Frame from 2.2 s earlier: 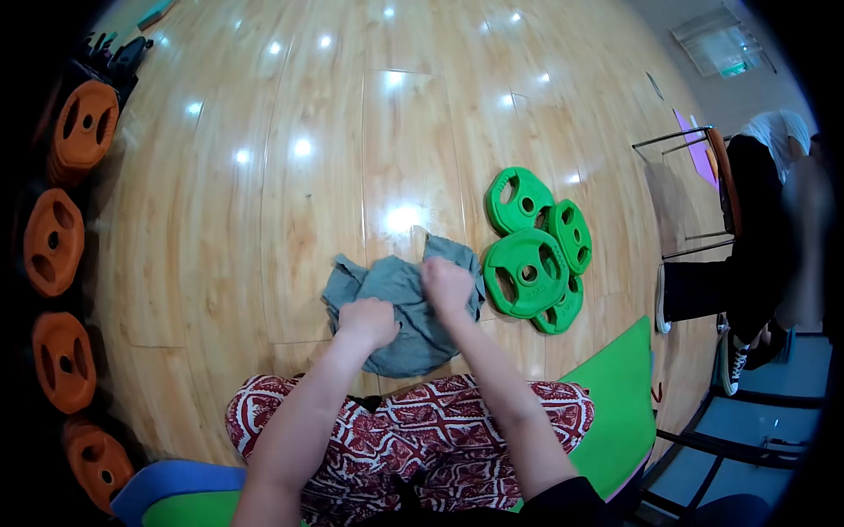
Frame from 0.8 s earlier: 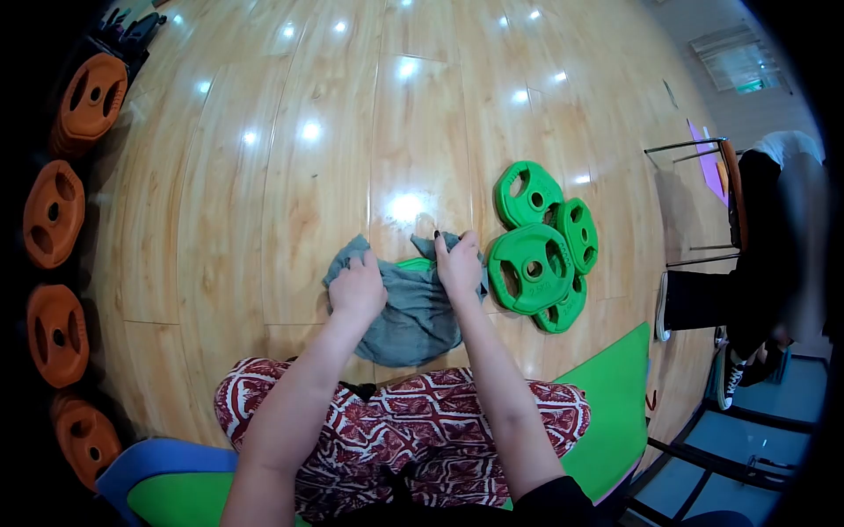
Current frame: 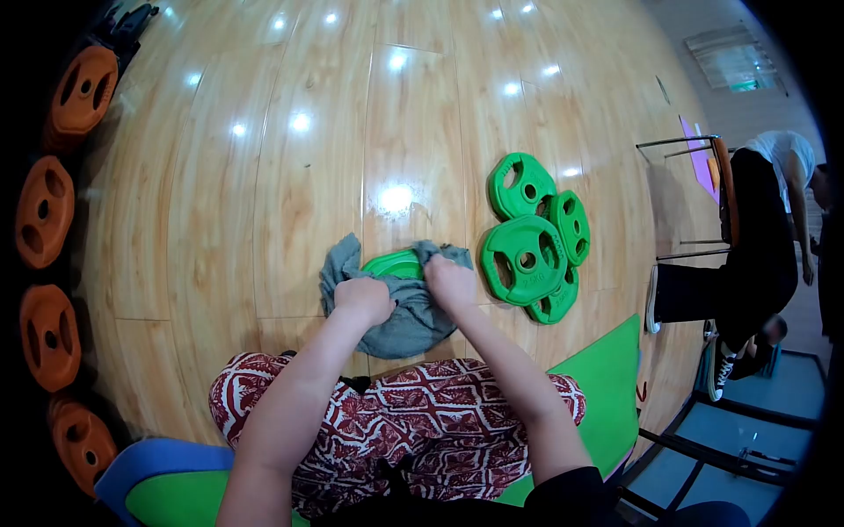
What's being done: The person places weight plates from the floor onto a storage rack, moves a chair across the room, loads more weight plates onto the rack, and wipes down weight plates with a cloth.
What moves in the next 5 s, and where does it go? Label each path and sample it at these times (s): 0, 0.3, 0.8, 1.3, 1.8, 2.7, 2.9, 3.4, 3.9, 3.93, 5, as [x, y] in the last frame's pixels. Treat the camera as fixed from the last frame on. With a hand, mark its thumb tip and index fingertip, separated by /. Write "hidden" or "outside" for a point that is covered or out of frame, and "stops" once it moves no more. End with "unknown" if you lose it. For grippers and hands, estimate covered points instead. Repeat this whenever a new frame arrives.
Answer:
grey-green cloth: [402, 306] [399, 304] [404, 306] [399, 309] [407, 305] [400, 321] [404, 324] [399, 326] [400, 323] [400, 323] [413, 295]
green weight plate: [394, 269] [377, 268] [397, 270] [398, 270] [431, 267] [399, 278] [403, 280] [400, 278] [402, 272] [402, 271] [414, 245]
left hand: [393, 305]/[375, 301] [392, 305]/[375, 300] [385, 306]/[375, 303] [370, 292]/[345, 289] [369, 258]/[353, 259] [366, 319]/[344, 316] [379, 311]/[351, 305] [384, 306]/[349, 321] [375, 292]/[347, 298] [374, 287]/[347, 293] [377, 277]/[366, 259]
right hand: [430, 262]/[437, 269] [404, 255]/[412, 263] [436, 259]/[439, 264] [442, 264]/[445, 272] [470, 253]/[466, 256] [432, 310]/[451, 282] [442, 302]/[458, 288] [447, 283]/[457, 289] [446, 289]/[454, 300] [446, 288]/[455, 299] [454, 284]/[458, 271]

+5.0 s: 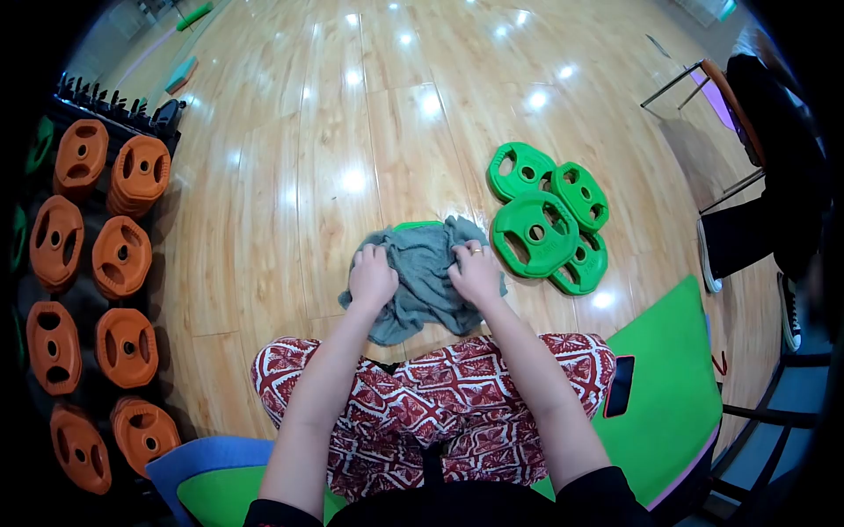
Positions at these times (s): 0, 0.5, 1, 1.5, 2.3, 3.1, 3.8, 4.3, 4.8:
grey-green cloth: [423, 277] [423, 275] [424, 283] [423, 279] [422, 287] [422, 288] [422, 286] [419, 296] [438, 264]
left hand: [390, 266]/[380, 254] [393, 281]/[397, 263] [399, 296]/[396, 281] [417, 266]/[412, 264] [393, 302]/[397, 277] [396, 294]/[393, 270] [418, 297]/[399, 275] [427, 329]/[417, 294] [429, 291]/[443, 248]
right hand: [457, 261]/[460, 250] [454, 274]/[449, 252] [459, 292]/[455, 275] [437, 259]/[439, 258] [458, 288]/[455, 275] [460, 279]/[455, 266] [435, 289]/[444, 268] [448, 285]/[452, 283] [451, 242]/[454, 236]

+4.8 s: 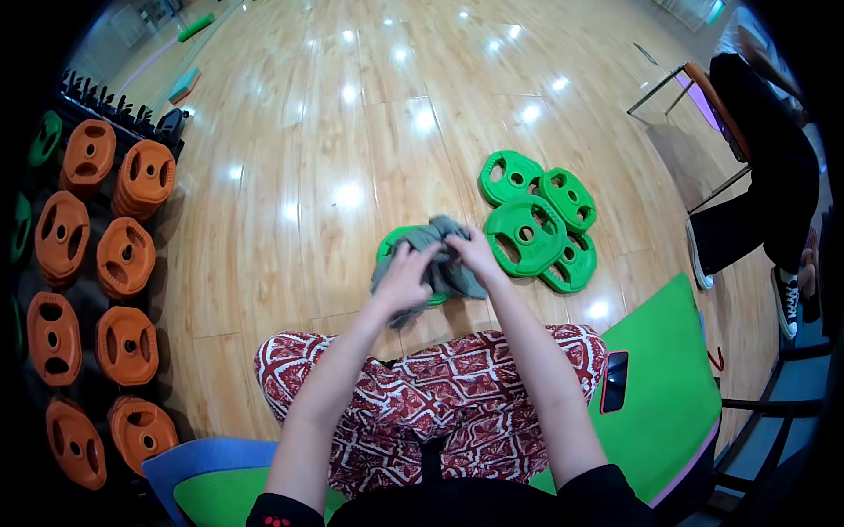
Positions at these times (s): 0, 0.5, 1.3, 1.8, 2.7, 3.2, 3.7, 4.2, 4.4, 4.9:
grey-green cloth: [433, 261] [415, 217] [411, 215] [397, 207] stops
left hand: [425, 286]/[437, 246] [394, 260]/[394, 243] [398, 251]/[394, 245] [378, 249]/[377, 244] [415, 287]/[414, 273] [413, 284]/[415, 266] [414, 276]/[412, 279] [408, 283]/[413, 269] [406, 275]/[409, 258] [410, 286]/[414, 265]
right hand: [445, 240]/[447, 235] [439, 256]/[441, 251] [443, 242]/[448, 231] [428, 255]/[431, 252] [424, 288]/[422, 264] [431, 283]/[427, 265] [426, 283]/[423, 268] [426, 283]/[425, 272] [427, 273]/[426, 262] [432, 275]/[428, 260]

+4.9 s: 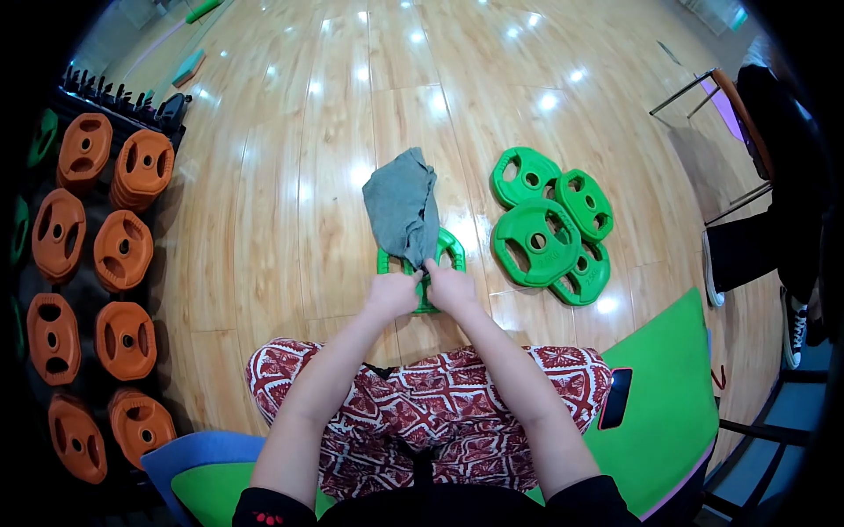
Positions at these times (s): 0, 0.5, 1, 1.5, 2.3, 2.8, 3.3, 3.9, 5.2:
left hand: [411, 293]/[416, 270] [412, 278]/[417, 264] [415, 290]/[421, 269] [414, 278]/[411, 276] [394, 275]/[397, 275] [408, 278]/[414, 270] [399, 287]/[406, 276] [416, 285]/[415, 276] [415, 301]/[417, 279]
right hand: [435, 283]/[431, 266] [429, 292]/[425, 265] [446, 280]/[444, 263] [443, 272]/[441, 256] [415, 292]/[414, 284] [437, 279]/[435, 273] [445, 288]/[442, 279] [423, 290]/[427, 275] [425, 301]/[429, 281]

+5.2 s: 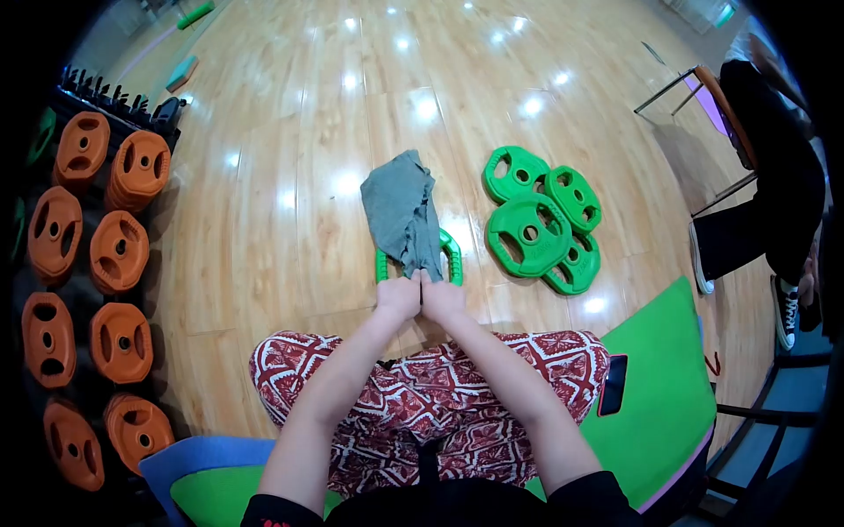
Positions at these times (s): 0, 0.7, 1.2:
left hand: [415, 293]/[415, 272] [415, 303]/[416, 277] [420, 327]/[417, 292]
right hand: [424, 293]/[427, 275] [428, 302]/[427, 276] [431, 318]/[428, 288]

